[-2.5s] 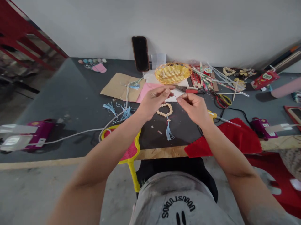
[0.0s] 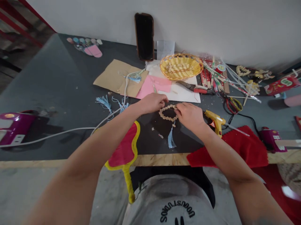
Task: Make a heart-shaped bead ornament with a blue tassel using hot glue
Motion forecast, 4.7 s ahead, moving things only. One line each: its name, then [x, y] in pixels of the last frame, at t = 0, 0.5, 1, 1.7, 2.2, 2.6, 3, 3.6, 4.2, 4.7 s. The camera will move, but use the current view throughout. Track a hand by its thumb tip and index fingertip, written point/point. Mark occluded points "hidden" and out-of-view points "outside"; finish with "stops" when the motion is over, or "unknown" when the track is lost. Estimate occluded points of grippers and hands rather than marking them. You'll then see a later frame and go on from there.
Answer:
heart-shaped bead ornament with blue tassel: [169, 118] [169, 119] [175, 117] [184, 118] [190, 125] [188, 128] [181, 134] [175, 130] [176, 130] [174, 129]
left hand: [162, 106]/[167, 105] [162, 105]/[167, 104] [181, 121]/[174, 117] [186, 114]/[180, 115] [188, 118]/[184, 117] [180, 128]/[182, 123] [169, 161]/[172, 156] [168, 170]/[169, 169] [170, 140]/[167, 142] [172, 141]/[171, 143]
right hand: [177, 110]/[178, 111] [180, 112]/[181, 115] [192, 114]/[191, 116] [201, 108]/[196, 104] [208, 116]/[202, 115] [204, 121]/[202, 121] [186, 125]/[185, 123] [175, 117]/[176, 117] [193, 130]/[191, 132] [179, 140]/[176, 136]

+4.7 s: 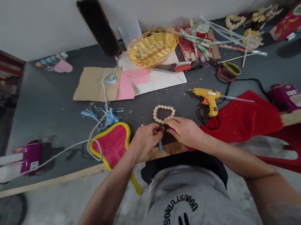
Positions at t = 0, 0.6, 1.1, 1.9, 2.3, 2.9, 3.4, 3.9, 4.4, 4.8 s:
yellow hot glue gun: [209, 97] [209, 97] [209, 97] [209, 97] [207, 97] [218, 86] [219, 88] [221, 88] [205, 101] [194, 110]
tiny wooden bead piece: hidden hidden hidden hidden hidden hidden hidden hidden [165, 105] [160, 111]
left hand: [162, 133]/[163, 134] [160, 143]/[161, 147] [160, 135]/[160, 131] [157, 133]/[156, 130] [144, 129]/[145, 128] [170, 78]/[172, 77] [187, 67]/[186, 73] [188, 68]/[187, 72] [167, 104]/[165, 106] [159, 110]/[158, 111]
right hand: [170, 130]/[165, 126] [167, 141]/[174, 138] [170, 150]/[172, 148] [192, 131]/[194, 143] [207, 103]/[214, 105] [219, 91]/[217, 93] [217, 93]/[217, 94] [219, 93]/[218, 92] [208, 106]/[198, 111] [196, 117]/[188, 120]

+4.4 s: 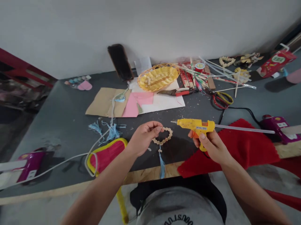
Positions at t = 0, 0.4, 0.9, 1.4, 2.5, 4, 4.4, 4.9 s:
yellow hot glue gun: [198, 128] [188, 135] [188, 134] [186, 136] hidden [195, 123] stops
tiny wooden bead piece: [163, 128] [158, 133] [158, 133] [158, 135] [158, 137] [160, 151] [161, 151] [161, 153]
left hand: [165, 127]/[163, 128] [157, 133]/[156, 132] [156, 134]/[153, 132] [158, 135]/[153, 133] [157, 135]/[152, 134] [158, 152]/[157, 151] [158, 152]/[158, 148] [158, 154]/[157, 152]
right hand: [200, 134]/[192, 136] [189, 143]/[182, 144] stops

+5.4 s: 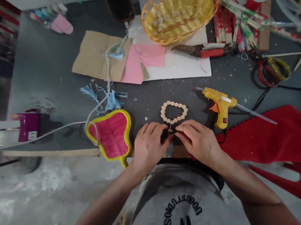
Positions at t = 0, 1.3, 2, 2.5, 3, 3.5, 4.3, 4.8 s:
right hand: [178, 133]/[176, 131] [172, 130]/[169, 131] [172, 131]/[169, 133] [173, 131]/[169, 132] [172, 131]/[169, 133] [173, 132]/[172, 133] stops

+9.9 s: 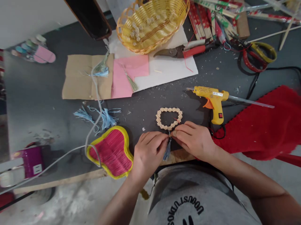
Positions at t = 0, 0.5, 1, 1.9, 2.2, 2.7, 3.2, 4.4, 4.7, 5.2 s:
yellow hot glue gun: [214, 98] [214, 98] [214, 98] [214, 98] [211, 99] [222, 115] [205, 130] [202, 132] [203, 131] [213, 123]
right hand: [174, 137]/[173, 137] [175, 137]/[173, 137] [176, 136]/[174, 136] [220, 111]/[227, 104] [209, 114]/[222, 102] [218, 134]/[213, 126] [213, 146]/[205, 141] [209, 148]/[203, 144] [210, 147]/[204, 143] [222, 136]/[210, 133]

